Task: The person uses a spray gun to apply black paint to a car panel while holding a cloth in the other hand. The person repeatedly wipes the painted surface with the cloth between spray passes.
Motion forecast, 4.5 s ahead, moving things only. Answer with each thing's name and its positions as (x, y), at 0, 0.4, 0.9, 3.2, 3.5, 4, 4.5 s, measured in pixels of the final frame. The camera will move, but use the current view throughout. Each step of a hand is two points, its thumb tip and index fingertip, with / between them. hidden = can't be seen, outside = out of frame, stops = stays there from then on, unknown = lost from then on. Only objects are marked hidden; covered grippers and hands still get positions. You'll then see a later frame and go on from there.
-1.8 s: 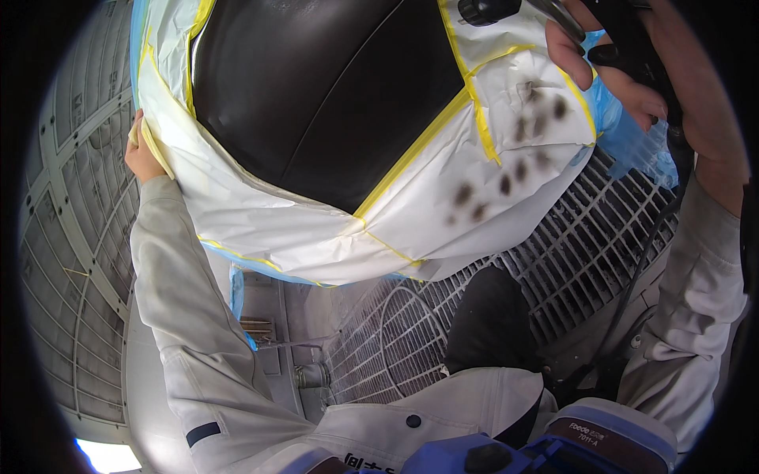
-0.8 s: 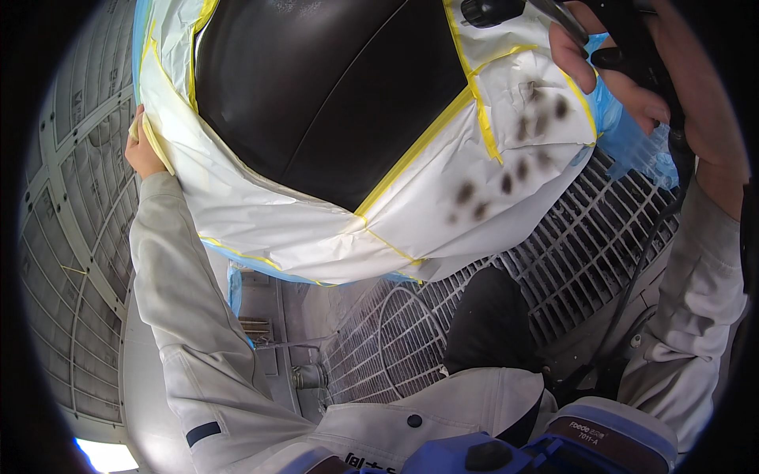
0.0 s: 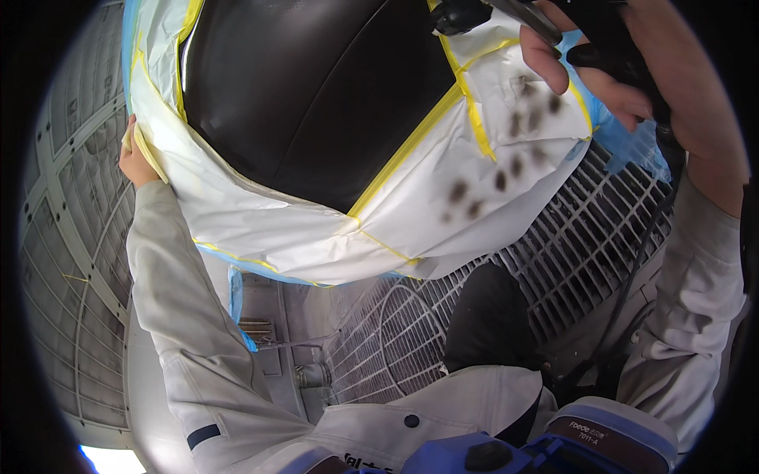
black spray gun with metal cup: hidden hidden hidden (525, 174) (566, 199) (605, 230) (585, 228)
pale yellow cloth: (145, 150) (144, 152) (145, 151) hidden (314, 205) (466, 268) (444, 255)

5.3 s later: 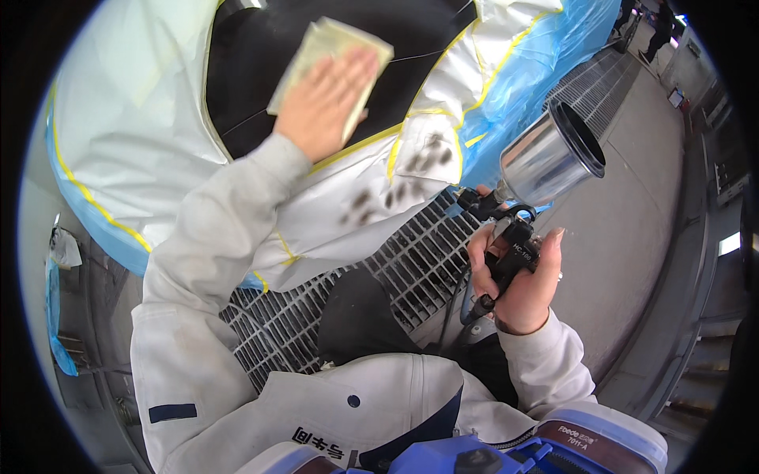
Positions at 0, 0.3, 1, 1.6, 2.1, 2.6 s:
pale yellow cloth: (332, 73) (308, 31) (354, 23) (364, 22) (351, 102) (319, 104)
left hand: (355, 107)/(370, 62) (336, 52)/(345, 9) (394, 36)/outside (389, 38)/outside (353, 119)/(389, 92) (320, 118)/(354, 82)

